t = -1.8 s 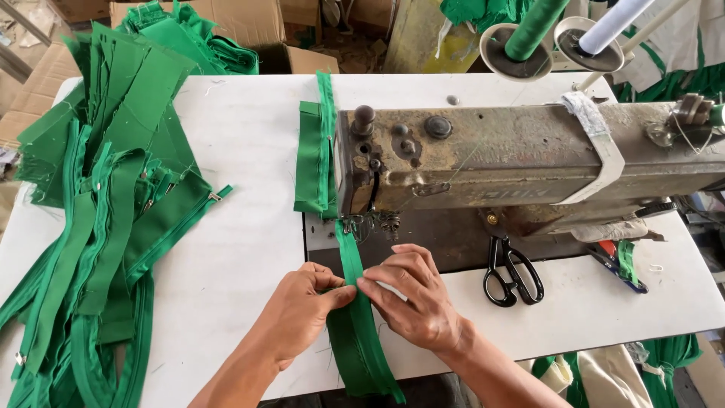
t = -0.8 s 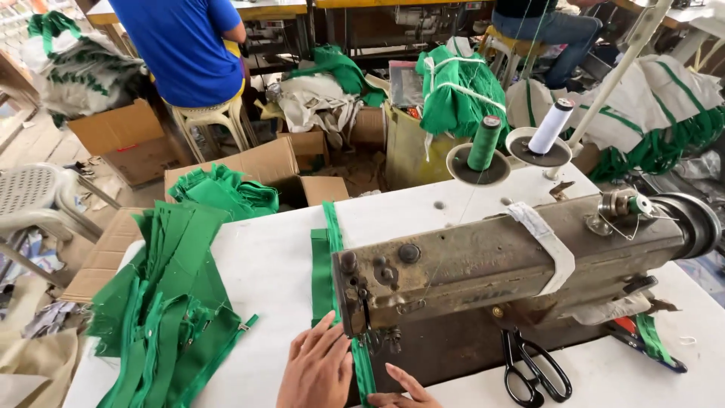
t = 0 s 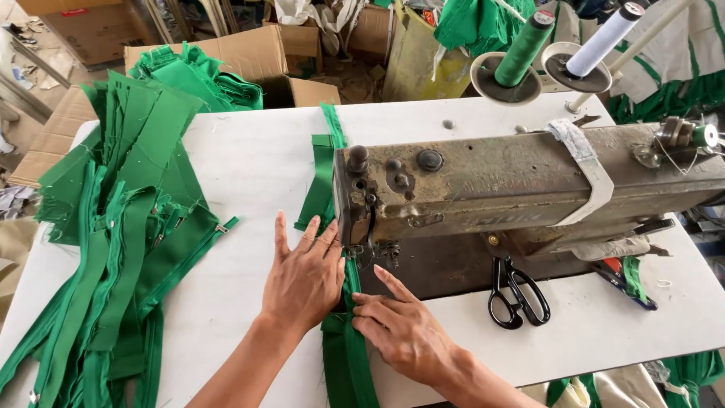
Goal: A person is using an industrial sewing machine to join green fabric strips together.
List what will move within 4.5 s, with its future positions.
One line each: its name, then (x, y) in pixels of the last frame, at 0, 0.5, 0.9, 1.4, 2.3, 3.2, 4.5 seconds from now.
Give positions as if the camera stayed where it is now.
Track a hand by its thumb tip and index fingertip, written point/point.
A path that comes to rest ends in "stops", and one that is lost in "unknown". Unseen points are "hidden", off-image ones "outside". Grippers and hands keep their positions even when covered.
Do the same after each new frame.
green fabric strip with zipper: (347, 346) (345, 330) (344, 325) (345, 319) (338, 340) (358, 348) (356, 355)
left hand: (344, 259)/(340, 247) (338, 230)/(333, 203) (319, 231)/(322, 217) (341, 262)/(332, 270) (338, 270)/(328, 260) (337, 313)/(351, 285) (341, 319)/(348, 289)
right hand: (361, 320)/(356, 325) (367, 289)/(353, 295) (363, 269)/(351, 278) (362, 271)/(350, 275) (357, 274)/(353, 283) (372, 318)/(377, 312) (364, 330)/(360, 287)

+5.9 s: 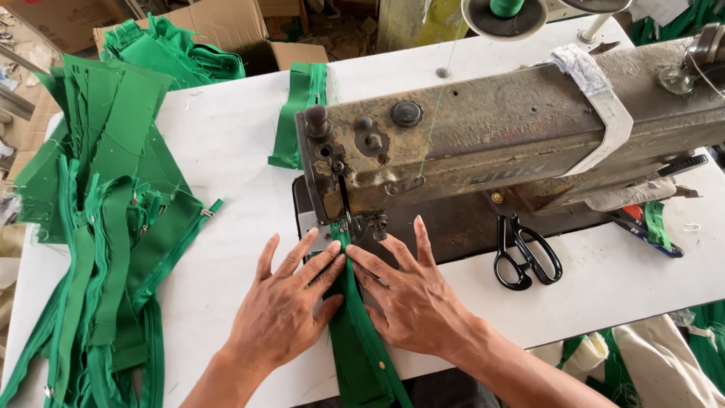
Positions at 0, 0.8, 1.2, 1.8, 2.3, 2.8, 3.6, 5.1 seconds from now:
green fabric strip with zipper: (356, 334) (358, 324) (359, 323) (359, 322) (357, 317) (356, 314) (353, 318) (349, 301)
left hand: (342, 298)/(344, 256) (339, 286)/(343, 251) (338, 280)/(343, 246) (338, 277)/(345, 249) (335, 277)/(345, 244) (332, 273)/(343, 242) (330, 271)/(339, 240) (345, 339)/(360, 330)
right hand: (364, 300)/(355, 265) (363, 292)/(354, 251) (364, 287)/(354, 242) (363, 282)/(356, 240) (576, 218)/(623, 186) (559, 233)/(606, 205) (543, 256)/(573, 235) (377, 335)/(372, 334)

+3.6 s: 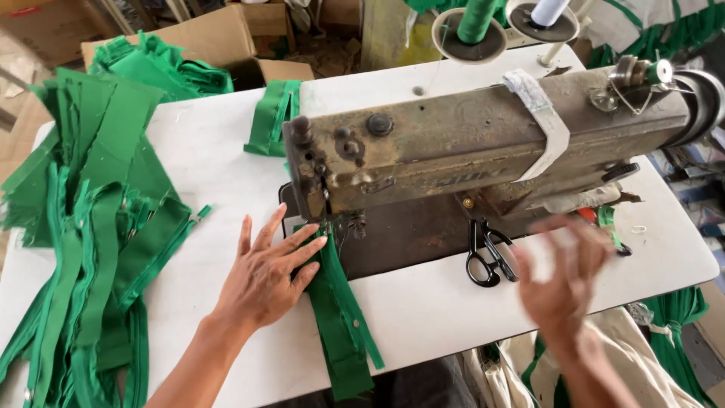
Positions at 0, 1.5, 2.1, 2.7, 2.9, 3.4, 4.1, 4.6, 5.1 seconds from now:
green fabric strip with zipper: (336, 308) (332, 290) (333, 284) (331, 297) (331, 296) (332, 294) (323, 290) stops
left hand: (315, 264)/(324, 236) (328, 327)/(343, 317) (324, 307)/(332, 308) (331, 319)/(336, 310) (339, 336)/(346, 323) (351, 357)/(354, 343) (342, 355)/(346, 344) (345, 349)/(348, 344) (342, 348)/(338, 352)
right hand: (509, 247)/(534, 227) (358, 321)/(354, 319) (330, 308)/(343, 314) (334, 345)/(335, 352) (343, 371)/(349, 344) (363, 377)/(366, 351) (362, 398)/(354, 337) (357, 405)/(340, 334) (351, 401)/(344, 339)

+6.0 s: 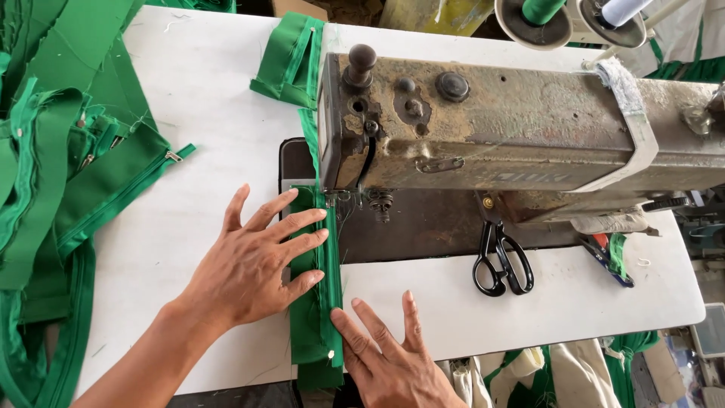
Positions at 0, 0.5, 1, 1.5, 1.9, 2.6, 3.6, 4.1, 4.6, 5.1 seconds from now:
green fabric strip with zipper: (316, 272) (324, 249) (328, 220) (323, 201) (311, 197) (310, 187) (309, 166) (306, 163) (306, 164) (301, 160)
left hand: (320, 274)/(322, 234) (321, 247)/(328, 223) (319, 234)/(327, 210) (312, 227)/(324, 209) (320, 264)/(328, 233) (322, 250)/(331, 224) (324, 238)/(330, 223) (327, 232)/(320, 210) (333, 227)/(318, 225) (335, 224)/(334, 226)
right hand: (337, 380)/(340, 344) (324, 390)/(348, 303) (329, 352)/(349, 265) (329, 325)/(343, 236) (338, 337)/(345, 248) (339, 324)/(350, 244) (341, 257)/(352, 228) (341, 239)/(338, 229) (350, 224)/(350, 220) (350, 223)/(359, 234)

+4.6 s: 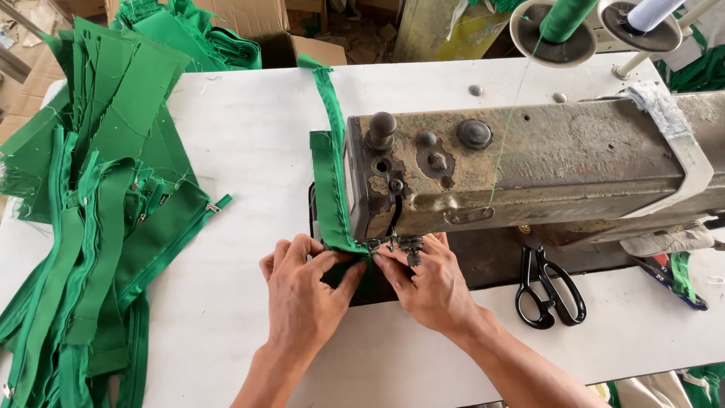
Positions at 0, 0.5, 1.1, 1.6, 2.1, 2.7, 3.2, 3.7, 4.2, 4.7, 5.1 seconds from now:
left hand: (363, 265)/(348, 263) (365, 261)/(364, 263) (365, 261)/(366, 263) (363, 262)/(364, 269) (363, 259)/(364, 267) (367, 260)/(366, 266) (356, 266)/(352, 273) (353, 272)/(349, 286) (353, 267)/(353, 281) (348, 253)/(346, 269) (328, 266)/(323, 274)
right hand: (380, 261)/(379, 256) (380, 259)/(390, 269) (384, 256)/(416, 278) (373, 249)/(389, 272) (376, 256)/(381, 263) (390, 254)/(376, 250) (396, 250)/(382, 249) (390, 260)/(369, 262) (382, 254)/(369, 255) (379, 259)/(369, 256) (386, 267)/(368, 271)

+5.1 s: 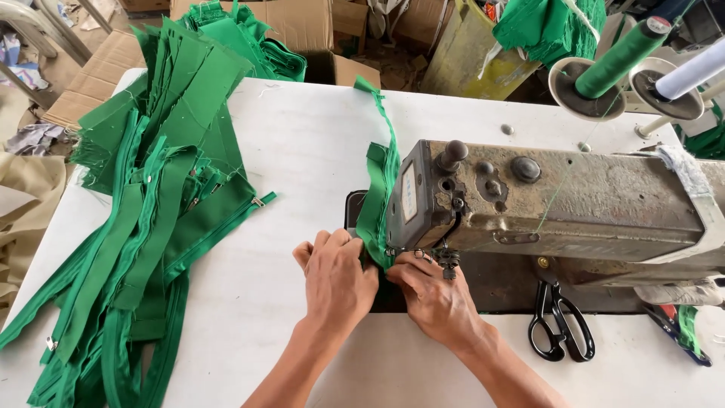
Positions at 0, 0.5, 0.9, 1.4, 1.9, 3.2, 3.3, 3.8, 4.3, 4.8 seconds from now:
left hand: (353, 269)/(349, 275) (351, 247)/(362, 252) (346, 201)/(339, 188) (392, 288)/(386, 281) (389, 275)/(385, 277) (388, 281)/(382, 281) (393, 292)/(384, 287) (386, 297)/(384, 294) (383, 289)/(380, 294) (393, 303)/(387, 282)
right hand: (408, 277)/(390, 278) (409, 270)/(395, 279) (396, 271)/(395, 283) (403, 274)/(394, 284) (406, 271)/(399, 273) (399, 280)/(396, 270) (398, 281)/(396, 269) (403, 273)/(405, 262) (406, 274)/(392, 270) (409, 267)/(415, 261)

